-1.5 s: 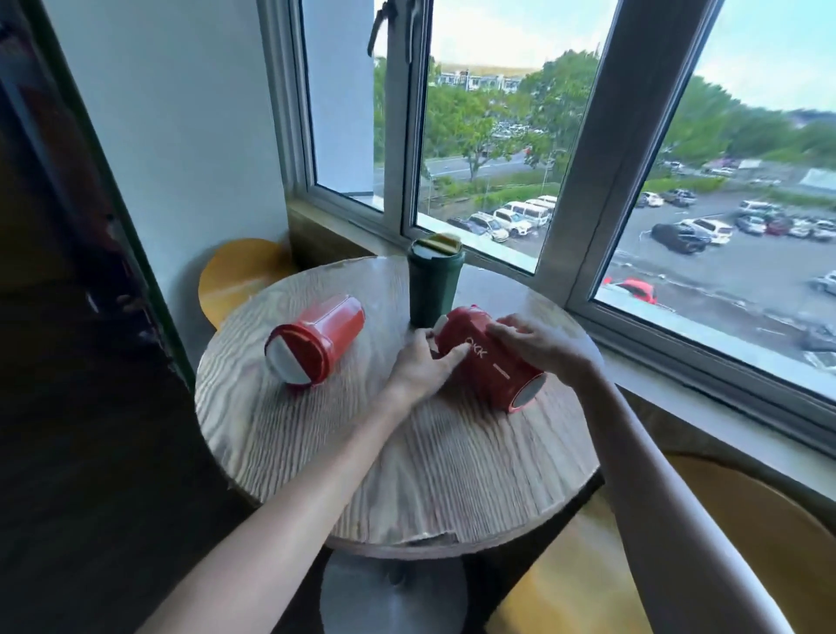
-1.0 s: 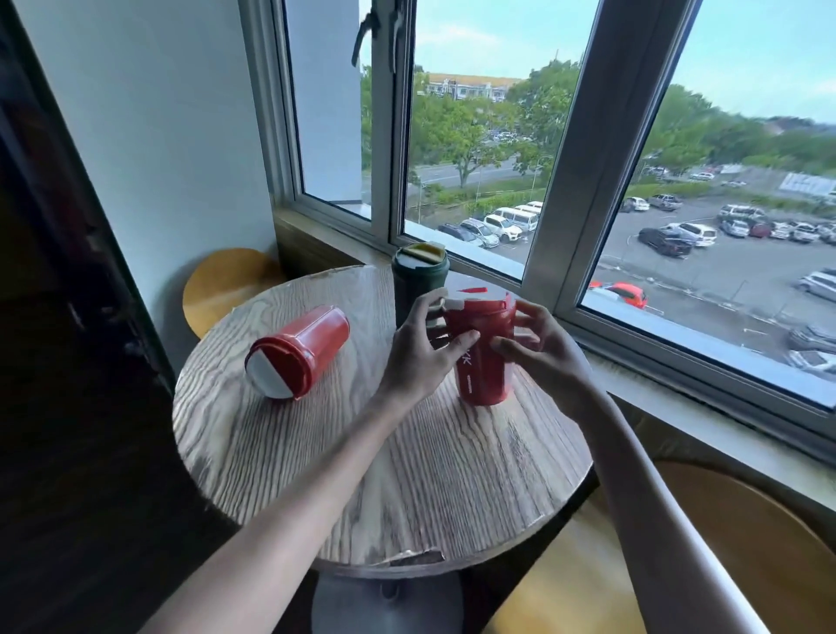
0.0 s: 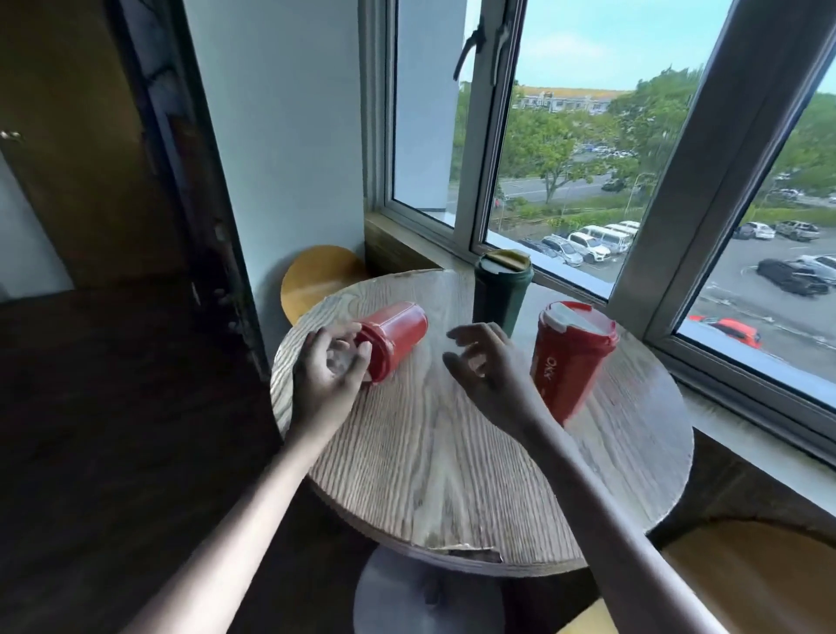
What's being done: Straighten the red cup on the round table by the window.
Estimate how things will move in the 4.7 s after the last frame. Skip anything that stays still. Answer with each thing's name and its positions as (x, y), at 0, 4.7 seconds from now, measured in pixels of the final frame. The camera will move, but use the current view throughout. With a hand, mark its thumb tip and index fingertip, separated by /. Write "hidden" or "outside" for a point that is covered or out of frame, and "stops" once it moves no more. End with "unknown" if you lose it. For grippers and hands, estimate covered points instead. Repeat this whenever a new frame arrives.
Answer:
red cup with white flap lid: (383, 340) (427, 328)
left hand: (369, 344)/(363, 329) (430, 374)/(398, 303)
right hand: (444, 355)/(448, 335) (528, 326)/(561, 328)

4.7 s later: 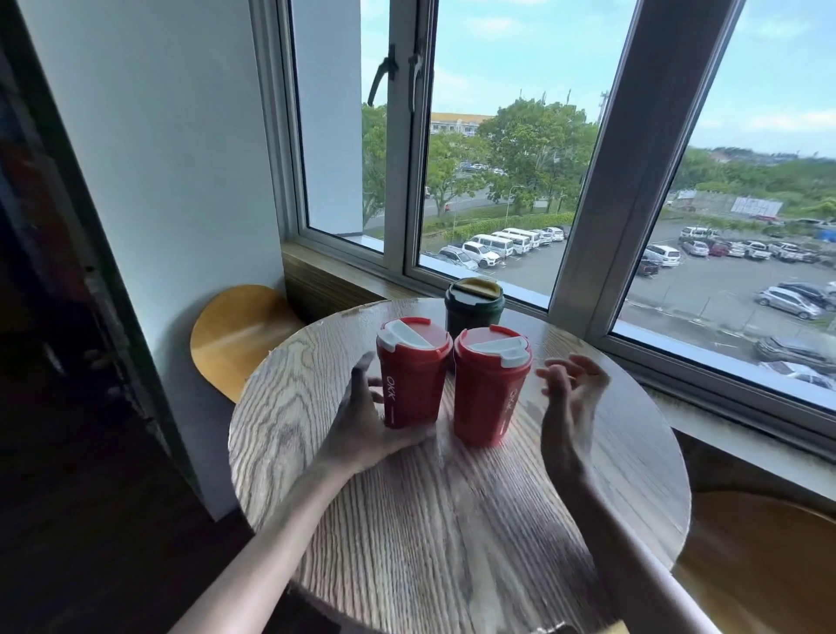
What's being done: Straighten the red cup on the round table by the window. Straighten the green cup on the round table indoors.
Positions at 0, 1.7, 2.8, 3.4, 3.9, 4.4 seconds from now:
red cup with white flap lid: (489, 386) (489, 386) (488, 382) (512, 408) hidden hidden
dark green cup with yellow flap lid: (473, 311) (451, 320) (459, 319) (459, 319) hidden hidden
left hand: (437, 429)/(377, 351) (369, 422)/(347, 383) (431, 430)/(390, 384) (325, 566)/(302, 535) unknown
right hand: (550, 364)/(567, 357) (458, 331)/(436, 299) (474, 434)/(506, 396) (435, 543)/(434, 503) outside unknown

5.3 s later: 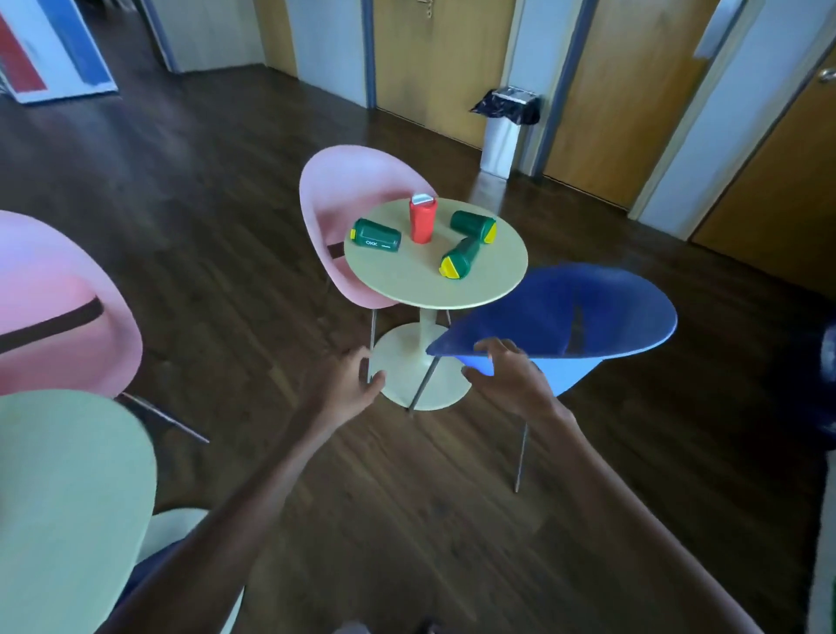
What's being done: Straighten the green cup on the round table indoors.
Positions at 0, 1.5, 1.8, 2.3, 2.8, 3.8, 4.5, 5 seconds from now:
green cup with yellow flap lid: (460, 258) (460, 258) (460, 258) (460, 258) (460, 258) (460, 255) (461, 235) (466, 232)
left hand: (384, 364)/(372, 347) (368, 225)/(353, 224) (365, 225)/(346, 239) (365, 223)/(357, 226) (373, 220)/(360, 209) (451, 259)/(454, 241) (455, 226)/(452, 221) (463, 217)/(461, 218)
right hand: (465, 368)/(478, 345) (388, 216)/(390, 215) (373, 216)/(375, 215) (370, 220)/(372, 218) (380, 223)/(383, 208) (463, 263)/(469, 255) (472, 230)/(473, 226) (482, 228)/(479, 228)

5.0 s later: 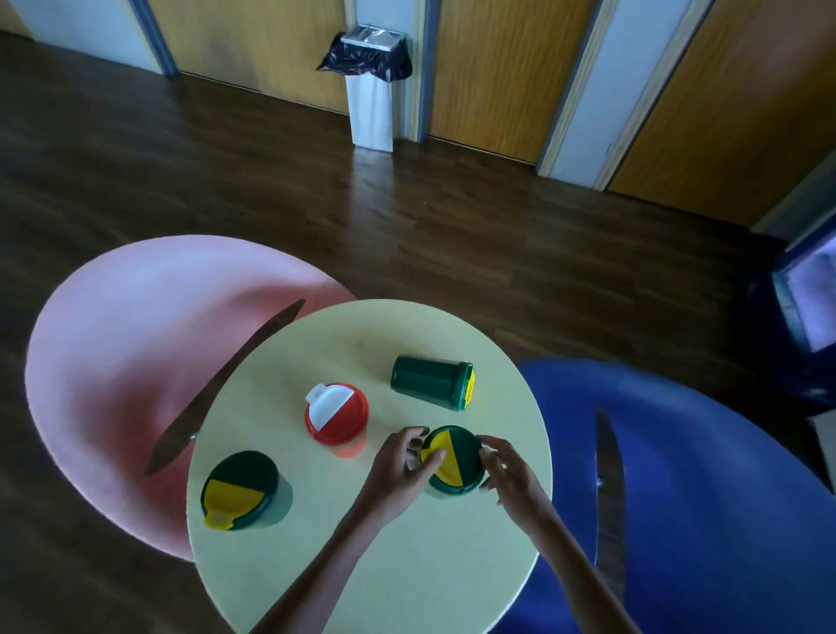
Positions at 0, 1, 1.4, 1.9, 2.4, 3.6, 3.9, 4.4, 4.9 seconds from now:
green cup with yellow flap lid: (246, 492) (246, 492) (246, 492) (246, 492) (246, 492) (250, 488) (261, 477) (335, 500) (346, 496)
green cup with yellow flap lid: (452, 461) (452, 458) (452, 458) (452, 458) (452, 458) (445, 480) (448, 485) (449, 482) (411, 486)
green cup with yellow flap lid: (434, 382) (449, 362) (464, 340) (468, 353) (466, 354) (458, 372) stops
left hand: (445, 450)/(430, 430) (430, 381)/(435, 335) (462, 375)/(445, 332) (460, 381)/(449, 342) (453, 376)/(433, 341) (268, 519)/(210, 462) (286, 510)/(234, 462) (354, 550)/(326, 477) (368, 536)/(332, 468)
right hand: (485, 450)/(473, 441) (461, 389)/(470, 345) (468, 359)/(479, 310) (471, 378)/(479, 330) (472, 379)/(485, 340) (418, 498)/(464, 420) (433, 514)/(462, 426) (438, 519)/(460, 435) (388, 521)/(425, 449)

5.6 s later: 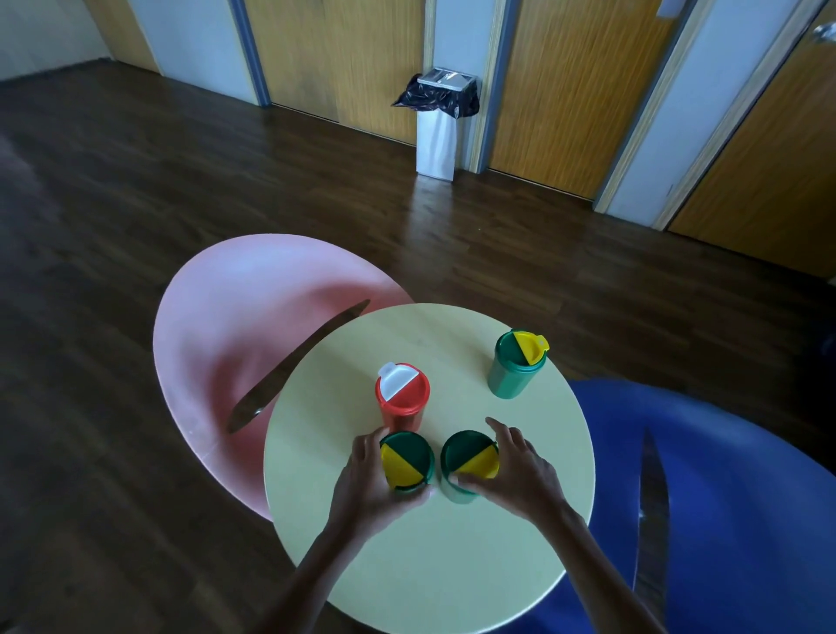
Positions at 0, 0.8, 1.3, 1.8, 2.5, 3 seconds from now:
green cup with yellow flap lid: (516, 362) (513, 358) (462, 390) (453, 401) stops
left hand: (433, 492)/(394, 431) (428, 409)/(402, 356) (426, 407)/(395, 360) (426, 420)/(401, 369) (401, 418)/(375, 381) (423, 492)/(388, 435)
right hand: (452, 476)/(488, 416) (503, 370)/(530, 330) (455, 412)/(465, 360) (452, 427)/(450, 370) (472, 427)/(492, 386) (453, 493)/(483, 435)

